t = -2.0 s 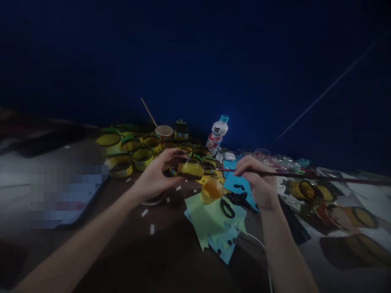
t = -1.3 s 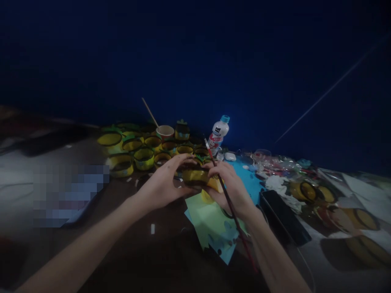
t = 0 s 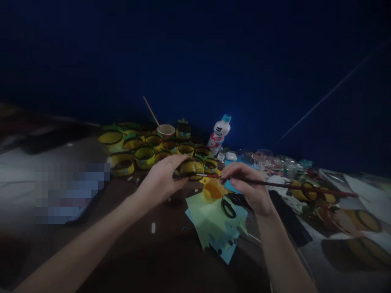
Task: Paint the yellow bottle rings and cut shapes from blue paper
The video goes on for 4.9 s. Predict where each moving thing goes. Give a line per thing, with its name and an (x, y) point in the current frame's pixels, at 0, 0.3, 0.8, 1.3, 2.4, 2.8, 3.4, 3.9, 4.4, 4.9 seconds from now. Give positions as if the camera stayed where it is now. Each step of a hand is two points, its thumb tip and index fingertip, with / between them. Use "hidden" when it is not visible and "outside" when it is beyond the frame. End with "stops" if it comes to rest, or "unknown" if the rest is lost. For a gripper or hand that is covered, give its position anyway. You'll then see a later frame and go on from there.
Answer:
yellow bottle ring with black rim: (191, 169) (191, 169) (191, 170) (184, 161) (193, 173) (193, 174) (190, 169) (191, 174) (199, 174) (187, 165)
long red paintbrush: (269, 184) (269, 182) (283, 177) (292, 178) (290, 188) (286, 187) (294, 179) (237, 206) (238, 203) (254, 179)
left hand: (187, 175)/(190, 157) (190, 177)/(190, 157) (186, 174)/(187, 154) (180, 168)/(186, 154) (188, 178)/(192, 164) (188, 178)/(192, 163) (185, 175)/(190, 161) (189, 183)/(190, 158) (194, 185)/(194, 157) (180, 171)/(184, 156)
right hand: (230, 179)/(225, 179) (235, 180)/(230, 180) (246, 179)/(241, 181) (254, 176)/(248, 177) (243, 180)/(235, 180) (241, 179)/(233, 179) (241, 173)/(236, 176) (208, 187)/(209, 174) (210, 184)/(217, 177) (233, 169)/(222, 162)

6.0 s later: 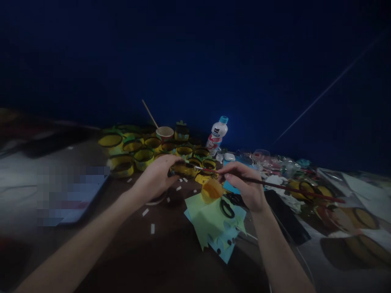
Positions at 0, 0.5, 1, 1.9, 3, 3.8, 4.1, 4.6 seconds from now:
long red paintbrush: (263, 182) (268, 182) (258, 173) (237, 195) (255, 170) (254, 164) (262, 161) (274, 161)
left hand: (177, 174)/(182, 160) (178, 174)/(182, 160) (184, 179)/(185, 161) (185, 179)/(188, 161) (180, 175)/(186, 160) (182, 175)/(186, 161) (179, 173)/(183, 160) (179, 180)/(184, 168)
right hand: (225, 175)/(219, 174) (234, 174)/(230, 173) (232, 168)/(228, 169) (211, 181)/(210, 168) (231, 165)/(222, 165) (235, 161)/(229, 163) (242, 157)/(237, 159) (250, 155)/(243, 157)

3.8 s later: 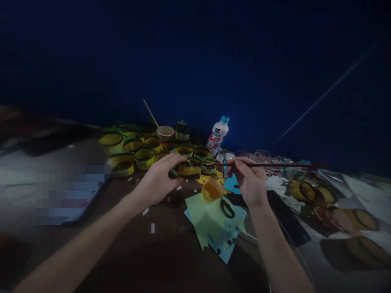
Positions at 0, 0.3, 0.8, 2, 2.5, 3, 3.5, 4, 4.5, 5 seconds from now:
yellow bottle ring with black rim: (189, 169) (187, 166) (189, 173) (145, 173) (166, 154) (163, 156) stops
long red paintbrush: (255, 164) (264, 161) (276, 162) (292, 166) (292, 162) (287, 161) (284, 161) (265, 161) (239, 113) (162, 106)
left hand: (182, 175)/(186, 161) (179, 173)/(184, 159) (180, 180)/(185, 168) (139, 188)/(139, 176) (163, 159)/(168, 151) (159, 161)/(166, 155) (159, 165)/(165, 157) (150, 174)/(147, 159) (146, 191)/(139, 175) (146, 191)/(134, 175)
right hand: (236, 161)/(230, 163) (244, 157)/(238, 159) (252, 156)/(244, 157) (263, 158)/(253, 158) (264, 153)/(255, 154) (260, 154)/(252, 154) (254, 155)/(245, 155) (238, 158)/(232, 158) (208, 121)/(208, 125) (157, 117)/(162, 118)

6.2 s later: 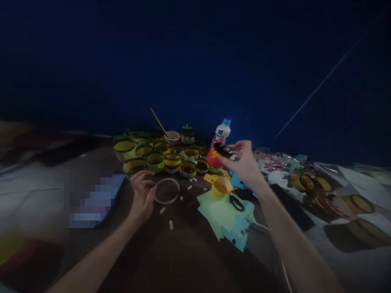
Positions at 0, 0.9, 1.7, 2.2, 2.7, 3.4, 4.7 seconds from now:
red cup of black paint: (218, 155) (237, 165) stops
yellow paint cup: (220, 189) (221, 188) (231, 174) stops
blue paper sheet with cutouts: (239, 181) (239, 181) (239, 181) (239, 181) (252, 185) (251, 178) (189, 173)
left hand: (152, 185)/(149, 174) (155, 188)/(152, 176) (154, 189)/(151, 179) (162, 192)/(159, 181) (166, 193)/(165, 183) (166, 193)/(165, 183) (181, 167)/(181, 161)
right hand: (220, 158)/(232, 148) (221, 196)/(226, 172) (229, 179)/(240, 166) (234, 180)/(243, 170) (253, 174)/(249, 172) (263, 175)/(257, 173) (239, 200)/(237, 192)

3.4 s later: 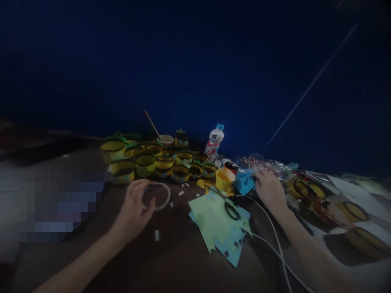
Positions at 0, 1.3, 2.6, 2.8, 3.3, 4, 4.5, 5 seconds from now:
blue paper sheet with cutouts: (246, 181) (180, 171) (165, 160) (174, 161) (181, 163) (183, 164) (183, 168) (180, 171)
black scissors: (230, 208) (232, 205) (192, 197) (194, 192) (196, 193) (195, 193) (194, 195) (193, 196)
left hand: (153, 196)/(153, 184) (171, 166)/(172, 162) (158, 154)/(160, 146) (165, 160)/(166, 152) (166, 163)/(167, 158) (174, 172)/(167, 154) stops
right hand: (258, 179)/(251, 177) (234, 207)/(231, 198) (185, 202)/(189, 199) (189, 196)/(189, 192) (190, 199)/(190, 194) (187, 202)/(189, 195) stops

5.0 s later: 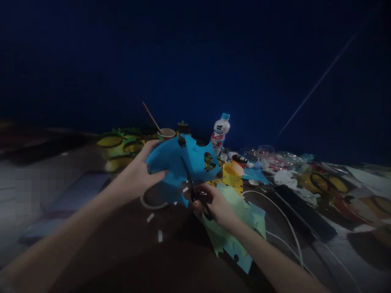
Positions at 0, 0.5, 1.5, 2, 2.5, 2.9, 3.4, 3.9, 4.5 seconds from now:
blue paper sheet with cutouts: (181, 165) (178, 170) (184, 165) (186, 166) (183, 172) (183, 182) (184, 193) (186, 186) (199, 164)
black scissors: (197, 193) (197, 195) (198, 196) (197, 198) (194, 203) (195, 208) (196, 216) (197, 211) (201, 191)
left hand: (172, 168)/(167, 144) (169, 175)/(165, 144) (170, 169)/(162, 137) (168, 166)/(168, 148) (165, 167)/(174, 159) (165, 171)/(178, 168) (168, 180)/(182, 180) (172, 172)/(183, 165) (185, 170)/(189, 173)
right hand: (190, 202)/(191, 195) (194, 206)/(187, 194) (194, 206)/(192, 205) (193, 210)/(197, 212) (193, 214)/(198, 216) (195, 223)/(201, 224) (194, 233)/(203, 232) (197, 225)/(202, 225) (194, 202)/(200, 205)

